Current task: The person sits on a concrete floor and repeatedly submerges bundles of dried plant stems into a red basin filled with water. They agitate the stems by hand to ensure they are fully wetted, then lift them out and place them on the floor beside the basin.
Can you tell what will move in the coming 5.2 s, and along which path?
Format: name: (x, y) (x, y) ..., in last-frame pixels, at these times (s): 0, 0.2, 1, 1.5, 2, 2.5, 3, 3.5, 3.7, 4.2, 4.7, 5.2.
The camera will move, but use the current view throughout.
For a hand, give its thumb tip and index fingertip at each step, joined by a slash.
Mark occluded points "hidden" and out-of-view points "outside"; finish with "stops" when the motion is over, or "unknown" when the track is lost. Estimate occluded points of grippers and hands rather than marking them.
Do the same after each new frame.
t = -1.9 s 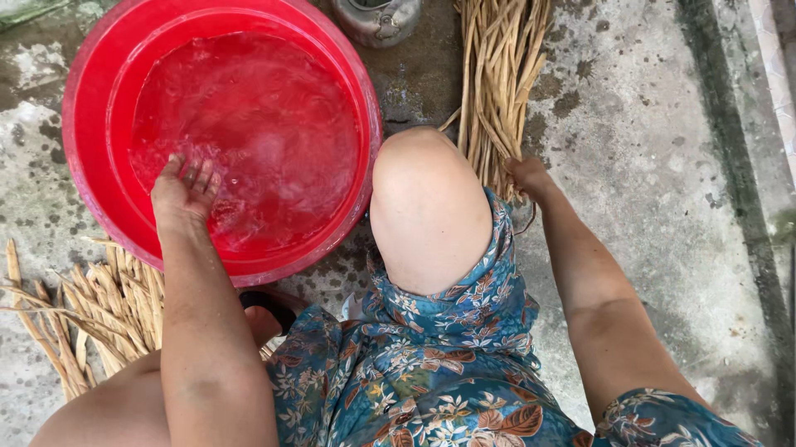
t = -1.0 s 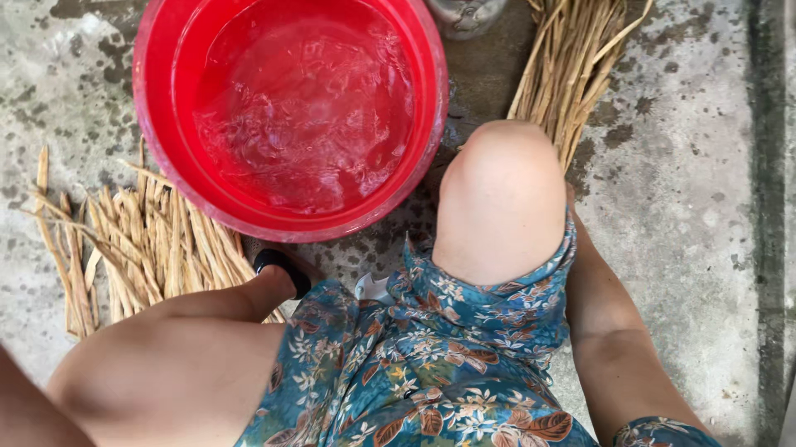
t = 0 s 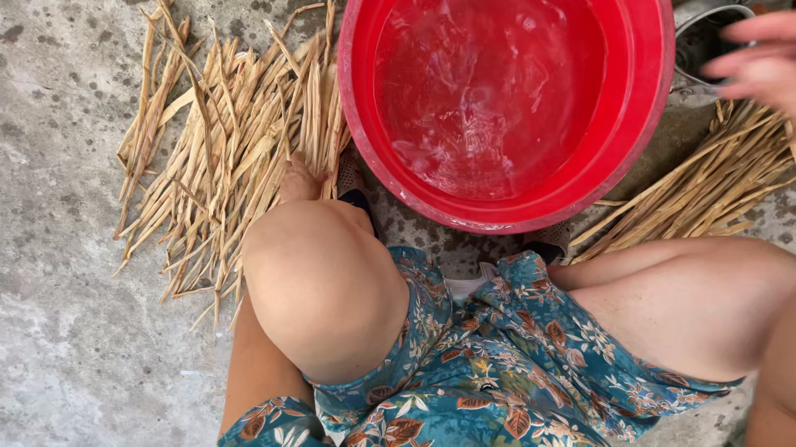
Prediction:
small bundle of dried plant stems: hidden hidden (241, 135) (162, 25) (483, 56) (483, 63) (491, 50) (410, 66) (432, 63) (435, 51) (480, 32) (438, 72)
left hand: (331, 171)/(298, 150) (322, 173)/(302, 163) (261, 155)/(249, 142) (189, 45)/(176, 36) (445, 7)/outside (463, 145)/(449, 111) (420, 124)/(420, 123) (422, 108)/(404, 117) (449, 123)/(431, 123) (456, 57)/(465, 68) outside outside/(437, 8)
right hand: (740, 70)/(726, 40) (614, 98)/(605, 75) (616, 101)/(615, 70) (616, 108)/(612, 81) (593, 126)/(590, 104) (470, 99)/(485, 83) (499, 114)/(503, 120) (466, 139)/(479, 133) (433, 162)/(437, 165) (466, 152)/(484, 147) (591, 114)/(581, 115) (479, 139)/(480, 154)

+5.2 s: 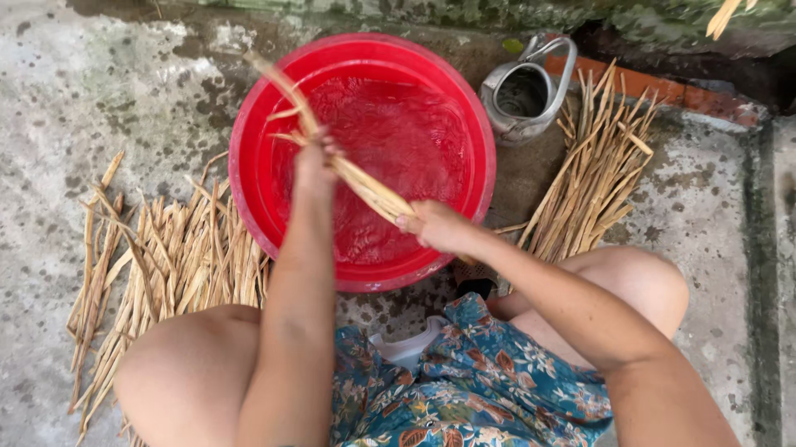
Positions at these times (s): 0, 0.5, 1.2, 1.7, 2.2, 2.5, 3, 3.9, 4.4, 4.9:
small bundle of dried plant stems: (348, 171) (410, 101) (305, 103) (337, 107) (350, 121) (358, 112) (315, 166) (405, 110) (334, 108) (363, 163)
left hand: (324, 122)/(335, 126) (282, 110)/(310, 119) (345, 101)/(335, 82) (379, 124)/(378, 118) (364, 115)/(362, 97) (389, 121)/(389, 111) (276, 116)/(292, 118) (291, 129)/(313, 142) (350, 105)/(350, 95) (394, 211)/(369, 209)
right hand: (397, 212)/(406, 224) (437, 150)/(431, 158) (448, 135)/(429, 144) (428, 146)/(425, 146) (419, 164)/(414, 171) (407, 172)/(404, 176) (395, 222)/(404, 228) (438, 151)/(433, 169) (409, 197)/(409, 180) (426, 195)/(426, 185)

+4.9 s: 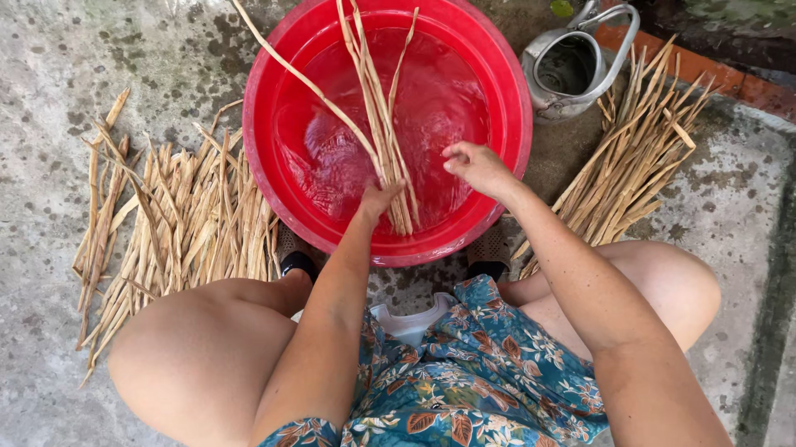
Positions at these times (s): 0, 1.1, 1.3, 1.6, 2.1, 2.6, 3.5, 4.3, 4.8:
small bundle of dried plant stems: (379, 124) (451, 106) (510, 109) (472, 44) (478, 93) (417, 43) (405, 38) (421, 43) (471, 129)
left hand: (407, 179)/(381, 174) (498, 192)/(475, 194) (490, 182)/(461, 175) (393, 116)/(378, 106) (450, 180)/(427, 181) (382, 89)/(388, 98) (386, 98)/(391, 108) (354, 106)/(362, 99) (424, 191)/(415, 205)
right hand: (444, 166)/(444, 155) (457, 121)/(457, 111) (508, 71)/(497, 79) (552, 30)/(498, 50) (472, 63)/(467, 70) (465, 48)/(418, 69) (463, 60)/(429, 60) (556, 49)/(499, 70) (490, 73)/(486, 80)

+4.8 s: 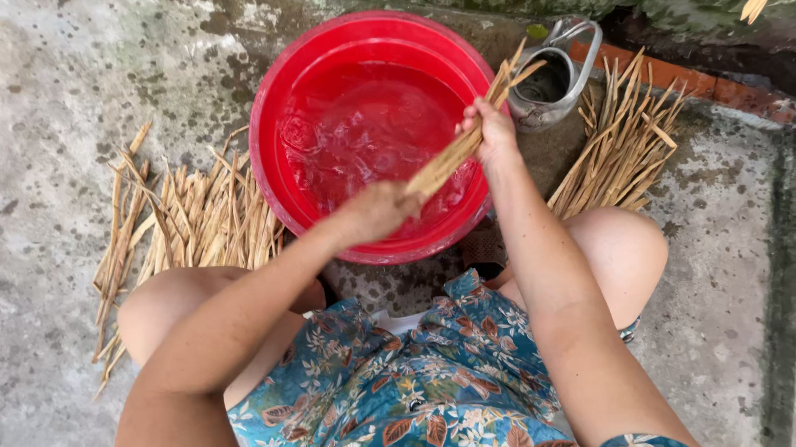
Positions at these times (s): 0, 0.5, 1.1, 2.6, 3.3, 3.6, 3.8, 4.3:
small bundle of dried plant stems: (463, 143) (346, 67) (432, 123) (456, 160) (420, 107) (453, 144) (429, 152) (411, 146)
left hand: (419, 200)/(413, 215) (336, 108)/(346, 94) (423, 166)/(429, 171) (420, 185)/(412, 195) (401, 173)/(402, 181) (417, 187)/(415, 208) (358, 176)/(362, 180) (416, 213)/(413, 234)
right hand: (478, 94)/(475, 100) (486, 79)/(451, 103) (433, 93)/(421, 83) (498, 106)/(490, 112) (398, 127)/(395, 114) (468, 97)/(468, 100) (540, 96)/(524, 103) (400, 138)/(394, 140)

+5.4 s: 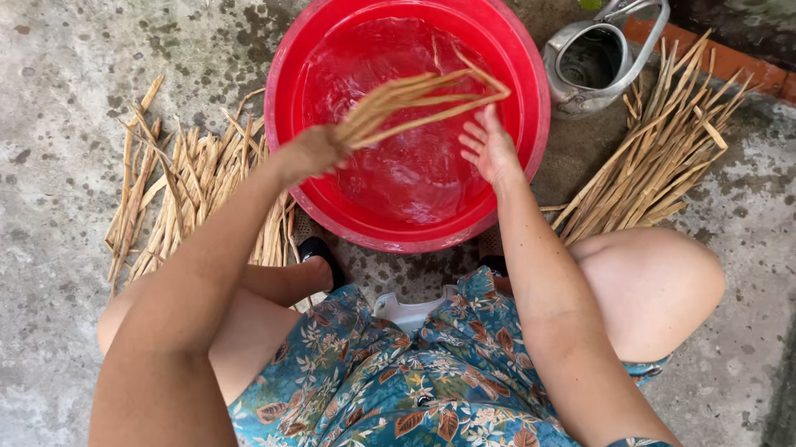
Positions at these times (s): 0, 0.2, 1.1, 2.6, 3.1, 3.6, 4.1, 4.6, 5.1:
small bundle of dried plant stems: (398, 106) (403, 105) (410, 125) (456, 104) (461, 140) (417, 82) (458, 141) (426, 114) (389, 60)
left hand: (352, 155)/(351, 159) (331, 145)/(325, 141) (426, 205)/(422, 204) (403, 161)/(403, 159) (444, 213)/(426, 225) (419, 140)/(415, 163) (411, 189)/(401, 200) (422, 171)/(419, 197) (339, 133)/(345, 139)
right hand: (489, 102)/(475, 110) (482, 131)/(489, 135) (404, 171)/(408, 170) (555, 70)/(509, 61) (495, 79)/(480, 76) (402, 87)/(389, 86) (544, 65)/(519, 63) (408, 103)/(399, 106) (545, 67)/(511, 72)

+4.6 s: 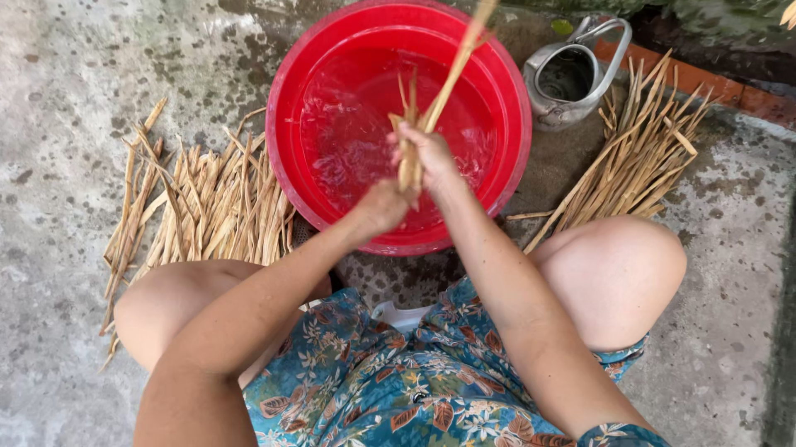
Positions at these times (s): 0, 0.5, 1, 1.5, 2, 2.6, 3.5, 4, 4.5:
small bundle of dried plant stems: (417, 130) (382, 79) (443, 156) (381, 91) (395, 108) (396, 125) (400, 153) (426, 141) (396, 152)
left hand: (415, 184)/(413, 209) (335, 147)/(341, 153) (433, 232)/(416, 249) (376, 158)/(377, 180) (379, 172)/(378, 155) (401, 219)/(395, 216) (440, 230)/(442, 231) (387, 183)/(374, 196) (399, 149)/(408, 149)
right hand: (400, 121)/(391, 124) (526, 86)/(494, 92) (440, 122)/(435, 125) (391, 113)/(376, 102) (473, 100)/(451, 108) (376, 181)/(392, 157) (397, 181)/(403, 176) (451, 173)/(450, 178) (394, 204)/(400, 207)

